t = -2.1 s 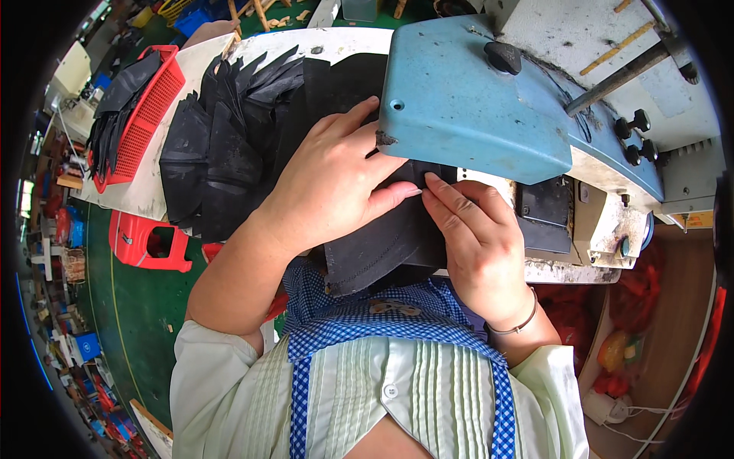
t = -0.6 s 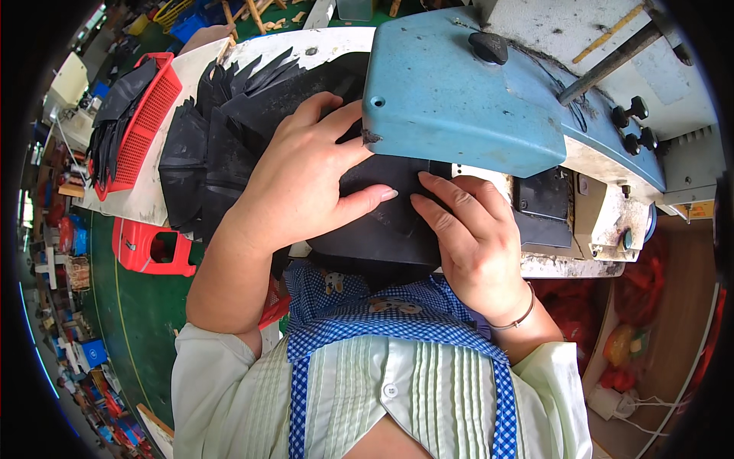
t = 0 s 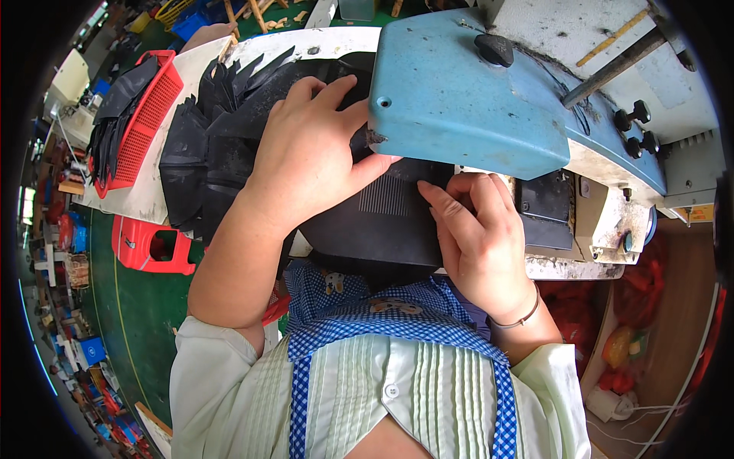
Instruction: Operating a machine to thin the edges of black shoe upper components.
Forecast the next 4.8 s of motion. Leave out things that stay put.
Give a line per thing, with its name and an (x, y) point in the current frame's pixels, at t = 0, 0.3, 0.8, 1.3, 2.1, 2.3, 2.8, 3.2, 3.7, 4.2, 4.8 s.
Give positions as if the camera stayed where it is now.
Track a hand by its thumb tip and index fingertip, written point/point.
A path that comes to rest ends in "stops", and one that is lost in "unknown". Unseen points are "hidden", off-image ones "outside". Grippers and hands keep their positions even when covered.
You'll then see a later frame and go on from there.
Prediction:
black shoe upper piece: (315, 120) (314, 76) (333, 220) (298, 252) (365, 257) (337, 266) (337, 266) (337, 266) (337, 266) (337, 266) hidden
black shoe upper piece: (227, 179) (227, 179) (227, 179) (227, 179) (242, 171) (236, 170) (232, 146) (226, 143) (236, 135) (215, 149) (339, 216)
left hand: (382, 157)/(372, 109) (368, 132)/(364, 87) (353, 255)/(355, 214) (282, 197)/(275, 175) (235, 191)/(209, 190) (209, 187)/(203, 192) (206, 156)/(197, 158) (192, 152)/(188, 148) (216, 145)/(198, 142) (169, 157)/(162, 167) (268, 207)/(244, 181)
right hand: (445, 218)/(427, 183) (441, 207)/(426, 169) (435, 216)/(433, 185) (354, 231)/(333, 167) (427, 235)/(426, 220) (418, 264)/(410, 257) (383, 282)/(363, 279) (401, 273)/(381, 271) (401, 273)/(380, 269) (393, 267)/(370, 275) (395, 269)/(398, 269)

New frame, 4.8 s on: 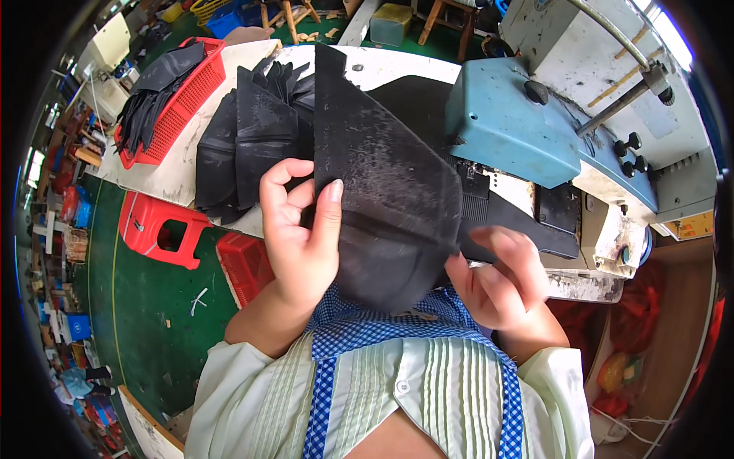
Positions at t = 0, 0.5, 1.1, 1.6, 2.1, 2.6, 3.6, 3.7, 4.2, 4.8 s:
black shoe upper piece: (388, 212) (412, 218) (419, 227) (421, 217) (413, 213) (410, 193) (393, 172) (390, 168) (366, 130) (370, 88)
left hand: (337, 190)/(317, 164) (397, 219)/(392, 175) (438, 211)/(449, 180) (443, 193)/(448, 170) (442, 198)/(444, 170) (436, 174)/(440, 156) (416, 187)/(425, 160) (421, 184)/(426, 153) (425, 164)/(422, 129) (411, 120)/(402, 88)
right hand: (444, 253)/(454, 248) (462, 253)/(451, 212) (477, 228)/(464, 196) (476, 234)/(469, 194) (473, 235)/(465, 194) (478, 228)/(467, 193) (475, 229)/(468, 195) (474, 230)/(468, 196) (475, 228)/(468, 199) (475, 212)/(472, 181)

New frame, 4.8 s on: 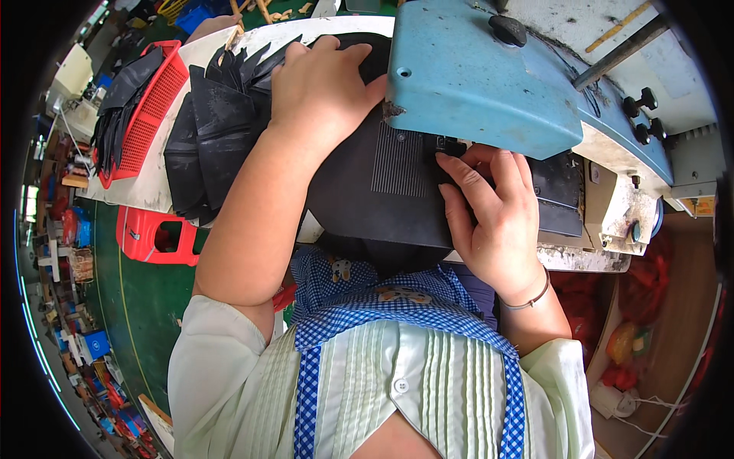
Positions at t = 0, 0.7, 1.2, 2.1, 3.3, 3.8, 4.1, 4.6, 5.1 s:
black shoe upper piece: (327, 60) (348, 215) (291, 266) hidden hidden hidden hidden hidden hidden
black shoe upper piece: (226, 135) (226, 135) (226, 135) (283, 155) (398, 200) (400, 202) (396, 199) (389, 184) (388, 172)
left hand: (373, 89)/(360, 54) (331, 150)/(333, 103) (203, 200)/(201, 199) (223, 158)/(217, 151) (422, 205)/(420, 149) (421, 178)/(418, 137) (417, 175)/(421, 154) (420, 170)/(421, 135) (400, 156)/(402, 132)
right hand: (455, 190)/(446, 155) (390, 207)/(397, 131) (336, 288)/(328, 272) (413, 243)/(406, 279) (461, 222)/(446, 173) (464, 206)/(448, 167) (461, 199)/(446, 158) stops

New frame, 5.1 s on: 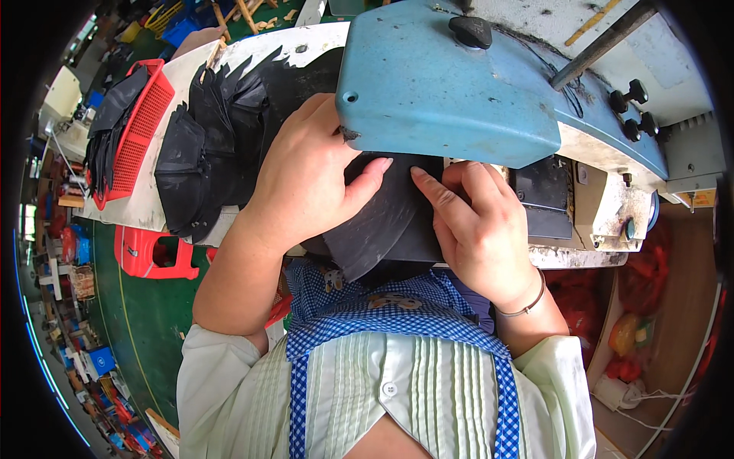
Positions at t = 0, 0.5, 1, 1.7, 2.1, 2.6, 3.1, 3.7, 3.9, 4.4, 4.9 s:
black shoe upper piece: (367, 184) (354, 170) (333, 155) (306, 74) (325, 176) (304, 223) (280, 250) (372, 245) (370, 246) hidden hidden
black shoe upper piece: (181, 170) (181, 170) (181, 170) (181, 170) (181, 170) (181, 170) (181, 170) (186, 171) (192, 165) (308, 234) (362, 213)
left hand: (377, 167)/(377, 143) (368, 189)/(374, 147) (377, 200)/(368, 135) (371, 132)/(347, 81) (350, 279)/(321, 194) (256, 195)/(242, 171) (173, 195)/(181, 192) (169, 171)/(144, 175) (177, 165)/(161, 177) (290, 245)/(273, 183) (385, 231)/(394, 180)
right hand: (438, 208)/(421, 170) (439, 209)/(421, 174) (438, 208)/(422, 175) (437, 206)/(428, 180) (437, 206)/(432, 189) (329, 228)/(291, 157) (329, 248)/(303, 237) (424, 225)/(423, 214) (428, 241)/(435, 231) (398, 251)/(374, 212) (437, 234)/(421, 196)

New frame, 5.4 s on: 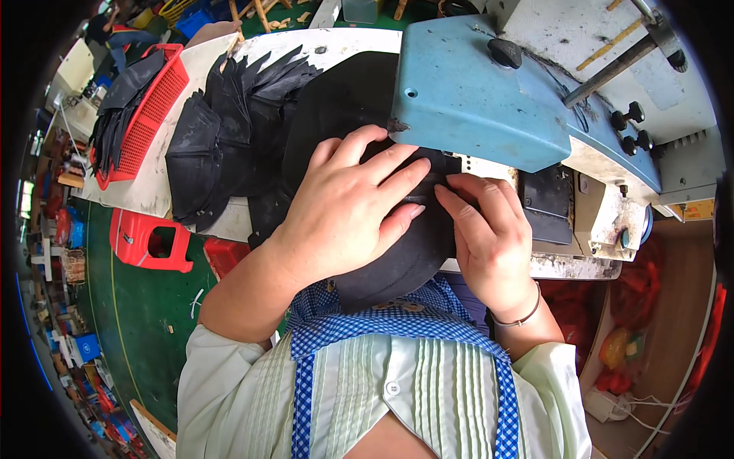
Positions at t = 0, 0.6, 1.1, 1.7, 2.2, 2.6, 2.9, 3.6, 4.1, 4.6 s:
black shoe upper piece: (388, 207) (383, 199) (376, 185) (369, 168) (355, 162) (344, 147) (333, 127) (331, 102) (362, 226) (359, 242)
left hand: (408, 209)/(424, 164) (407, 183)/(411, 155) (403, 177)/(407, 139) (399, 163)/(395, 138) (382, 200)/(397, 149) (391, 193)/(391, 131) (397, 179)/(390, 116) (379, 159)/(360, 98) (360, 260)/(363, 215) (326, 222)/(309, 207)
right hand: (456, 223)/(444, 186) (456, 217)/(441, 170) (459, 212)/(434, 167) (458, 210)/(437, 170) (452, 210)/(437, 172) (452, 212)/(436, 176) (451, 214)/(437, 178) (455, 207)/(446, 180) (406, 218)/(409, 174) (387, 235)/(381, 191)

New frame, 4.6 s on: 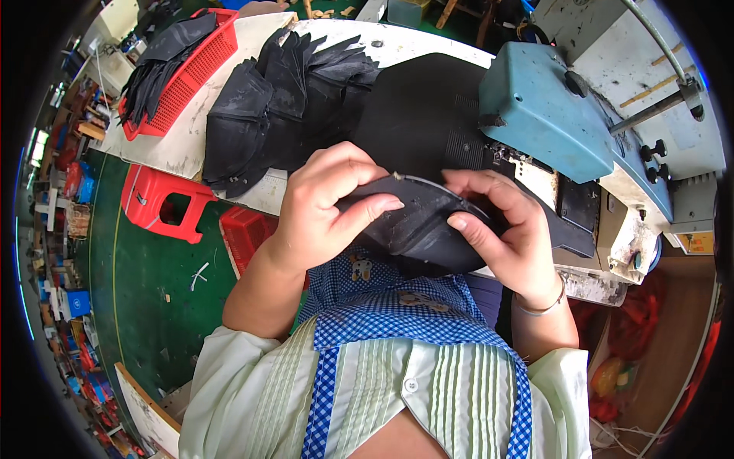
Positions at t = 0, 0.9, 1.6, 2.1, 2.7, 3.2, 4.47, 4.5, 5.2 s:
black shoe upper piece: (419, 224) (400, 245) (428, 244) (417, 247) hidden hidden hidden hidden hidden
black shoe upper piece: (239, 118) (239, 118) (239, 118) (236, 129) (414, 205) (433, 200) (431, 189) (431, 189) (429, 174)
left hand: (389, 201)/(376, 183) (379, 203)/(381, 200) (207, 145)/(184, 142) (211, 108)/(207, 120) (394, 220)/(378, 154) (452, 210)/(467, 175) (464, 178)/(472, 156) (465, 178)/(472, 155) (461, 164)/(464, 135)
right hand: (450, 220)/(450, 179) (424, 241)/(434, 235) (456, 217)/(458, 206) (457, 271)/(451, 261) (474, 246)/(466, 196) (495, 226)/(488, 180) (492, 223)/(490, 181) (492, 223)/(490, 181) (498, 215)/(489, 177)

